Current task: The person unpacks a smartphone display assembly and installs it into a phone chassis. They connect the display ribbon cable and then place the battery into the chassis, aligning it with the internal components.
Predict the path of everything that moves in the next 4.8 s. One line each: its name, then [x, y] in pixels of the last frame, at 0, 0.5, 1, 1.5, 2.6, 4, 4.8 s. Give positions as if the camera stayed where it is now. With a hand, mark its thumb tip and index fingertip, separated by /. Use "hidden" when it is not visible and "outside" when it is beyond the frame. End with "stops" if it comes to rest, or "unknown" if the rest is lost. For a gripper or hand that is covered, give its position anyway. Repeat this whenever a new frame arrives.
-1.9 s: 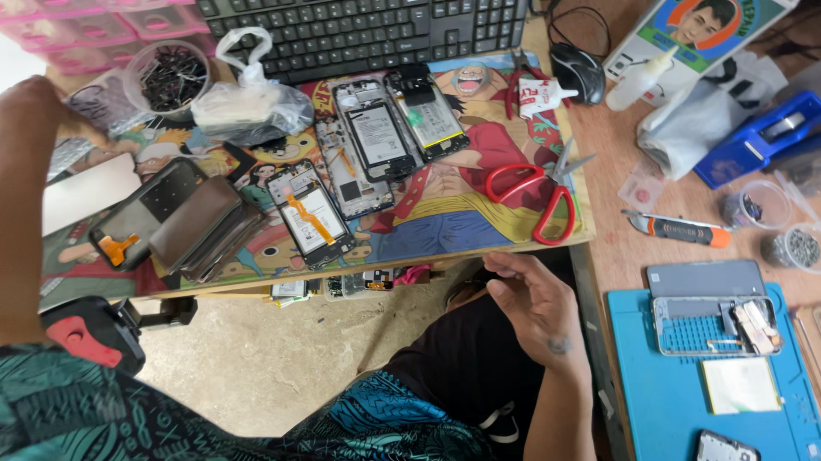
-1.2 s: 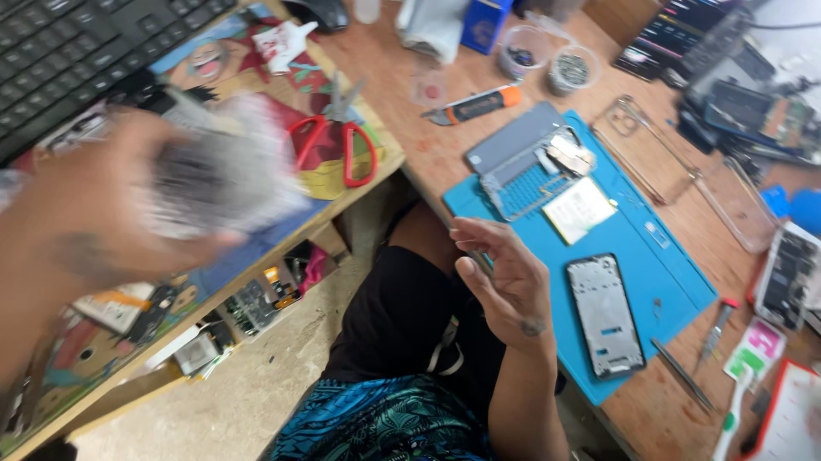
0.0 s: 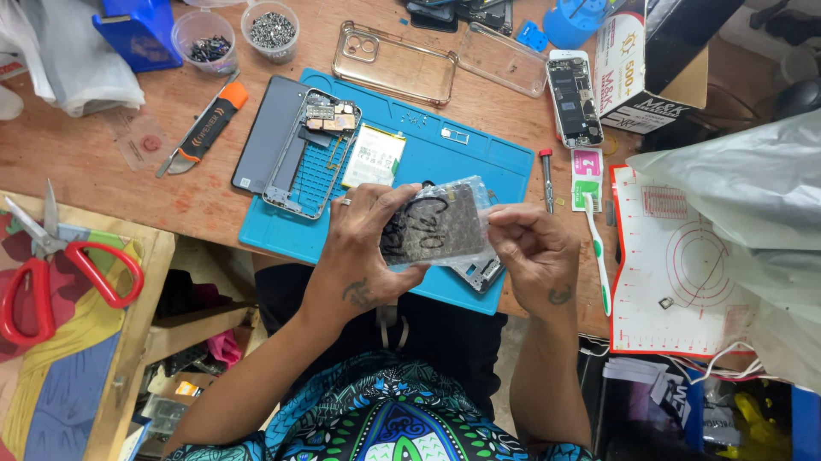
bubble wrap pouch: [434, 224] [484, 209] [504, 251] [503, 269] [507, 285] [578, 273] [616, 295]
display assembly with orange ribbon cable: [431, 225] [482, 215] [499, 258] [500, 275] [505, 292] [574, 287] [614, 311]
left hand: [425, 268]/[417, 187] [491, 263]/[446, 175] [494, 221]/[504, 184] [498, 235]/[505, 220] [494, 241]/[525, 245] [516, 271]/[520, 260] [559, 323]/[552, 273]
right hand: [492, 233]/[494, 218] [496, 242]/[532, 193] [520, 249]/[561, 200] [519, 265]/[546, 236] [530, 259]/[529, 255] [636, 268]/[637, 242] [667, 260]/[654, 247]

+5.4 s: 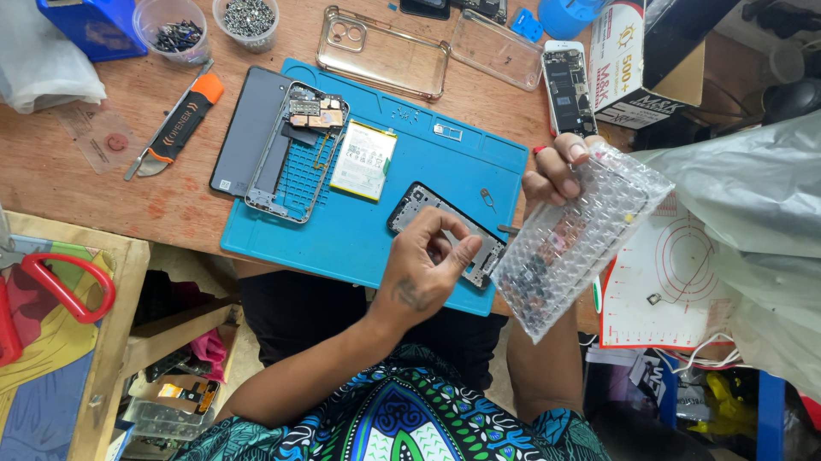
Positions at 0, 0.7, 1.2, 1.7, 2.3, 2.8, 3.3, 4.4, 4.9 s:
bubble wrap pouch: [580, 237] [493, 198] [458, 180] [363, 178] [140, 73] [146, 107] stops
display assembly with orange ribbon cable: [577, 236] [496, 197] [464, 179] [518, 157] [501, 166] [489, 176] [469, 183] [526, 189] [566, 189]
left hand: [485, 249]/[471, 244] [450, 246]/[450, 160] [411, 222]/[430, 130] [329, 222]/[330, 130] [173, 144]/[66, 59] [405, 182]/[415, 165] [417, 215]/[436, 205] [446, 218]/[469, 223] [427, 264]/[424, 198]
right hand: [617, 176]/[597, 165] [560, 188]/[547, 185] [518, 179]/[509, 177] [595, 147]/[581, 154] [578, 149]/[564, 155] [557, 154]/[548, 146] [536, 159]/[530, 154] [543, 230]/[537, 151] [592, 218]/[563, 154]

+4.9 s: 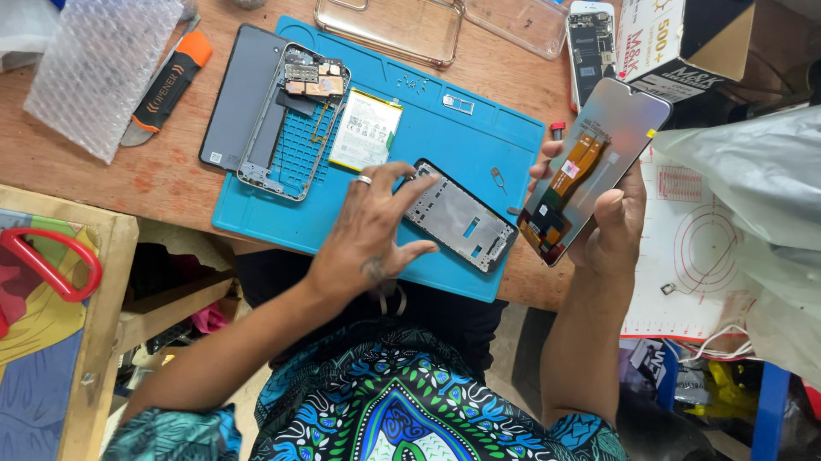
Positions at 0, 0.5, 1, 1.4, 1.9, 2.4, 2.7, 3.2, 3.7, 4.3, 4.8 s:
display assembly with orange ribbon cable: [593, 170] [582, 192] [581, 189] [572, 184] [560, 193] [539, 197] [537, 199] [571, 219] [579, 225] [600, 209] [570, 213]
black phone chassis frame: [457, 216] [457, 216] [457, 216] [457, 216] [457, 216] [457, 216] [457, 216] [457, 216] [479, 220] [513, 218] [471, 228]
left hand: [432, 246]/[432, 175] [450, 233]/[458, 168] [509, 272]/[519, 225] [504, 261]/[507, 223] [499, 247]/[505, 236] [518, 252]/[517, 231] [497, 244]/[492, 218] [413, 242]/[437, 147] [418, 244]/[433, 162] [437, 223]/[443, 127] [426, 222]/[434, 118]
right hand: [622, 205]/[591, 129] [648, 200]/[570, 145] [581, 221]/[583, 164] [564, 218]/[586, 157] [586, 210]/[563, 150] [580, 208]/[523, 159] [585, 204]/[521, 165] [632, 224]/[560, 176] [645, 229]/[562, 182] [625, 239]/[593, 182] [560, 253]/[582, 180]

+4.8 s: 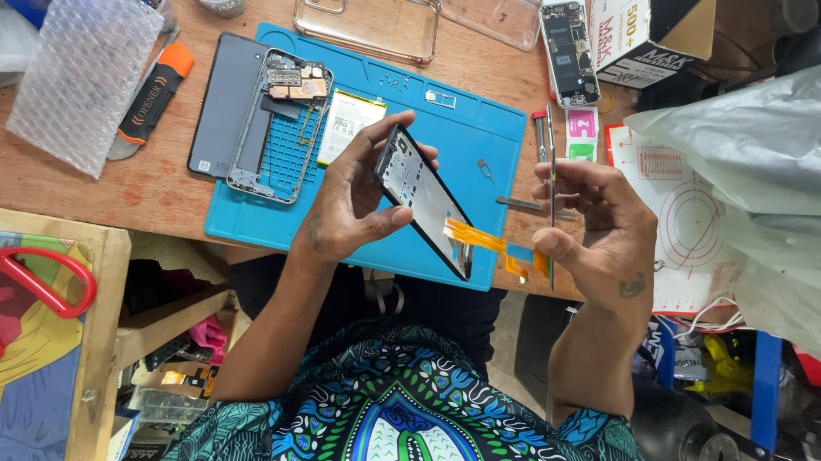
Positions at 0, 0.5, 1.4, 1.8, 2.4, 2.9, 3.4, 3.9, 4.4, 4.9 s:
display assembly with orange ribbon cable: [549, 199] [534, 172] [467, 180] [453, 179] [440, 181] [433, 184] [427, 185] [437, 185] [433, 175] [428, 165]
black phone chassis frame: [425, 202] [425, 201] [435, 185] [433, 179] [425, 170] [423, 169] [419, 166] [434, 173] [425, 162] [418, 152]
left hand: [408, 216]/[410, 114] [420, 219]/[415, 116] [438, 211]/[429, 107] [441, 204]/[430, 101] [438, 204]/[428, 100] [432, 200]/[424, 102] [427, 214]/[416, 108] [396, 152]/[399, 111] [429, 195]/[425, 177] [434, 212]/[414, 154]
right hand: [540, 237]/[559, 166] [522, 217]/[547, 144] [453, 234]/[478, 154] [442, 233]/[462, 156] [434, 242]/[455, 157] [426, 246]/[446, 185] [423, 234]/[436, 192] [460, 208]/[445, 193] [463, 193]/[443, 182] [462, 206]/[444, 181]

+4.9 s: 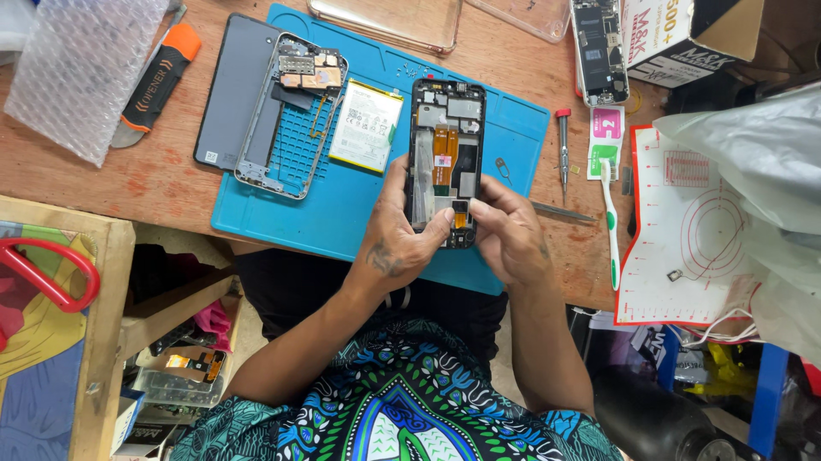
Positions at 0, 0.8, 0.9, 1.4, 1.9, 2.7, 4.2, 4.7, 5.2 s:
display assembly with orange ribbon cable: [444, 161] [432, 160] [432, 160] [428, 159] [427, 161] [437, 168] [428, 164] stops
black phone chassis frame: [445, 163] [433, 161] [433, 162] [428, 159] [427, 163] [437, 169] [428, 167] stops
left hand: [449, 212]/[430, 150] [443, 212]/[421, 155] [444, 211]/[421, 155] [437, 211]/[416, 158] [388, 165]/[422, 140] [398, 149]/[446, 150] [381, 149]/[452, 150] [385, 148]/[456, 145] [378, 151]/[448, 149]
right hand: [477, 206]/[460, 178] [462, 222]/[465, 216] [461, 226]/[463, 219] [447, 236]/[460, 217] [454, 232]/[464, 208] [455, 229]/[418, 220] [448, 228]/[449, 217] [457, 233]/[460, 220] [451, 237]/[452, 227]

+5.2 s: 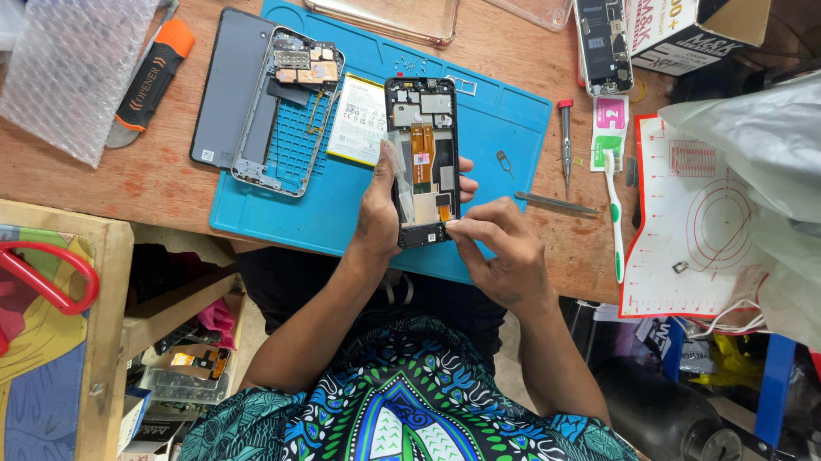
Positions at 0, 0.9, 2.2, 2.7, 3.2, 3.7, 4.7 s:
display assembly with orange ribbon cable: [422, 160] [425, 160] [440, 143] stops
black phone chassis frame: [423, 161] [425, 161] [442, 144] stops
left hand: [377, 146]/[448, 143] [380, 152]/[453, 148] [451, 222]/[434, 168] [451, 220]/[435, 170] [449, 218]/[436, 172] [446, 222]/[434, 174] [445, 217]/[435, 182]
right hand: [451, 233]/[453, 223] [454, 226]/[468, 213] [464, 228]/[463, 205] [463, 227]/[464, 208] [460, 217]/[462, 204] [456, 212]/[461, 200] [455, 213]/[460, 196]

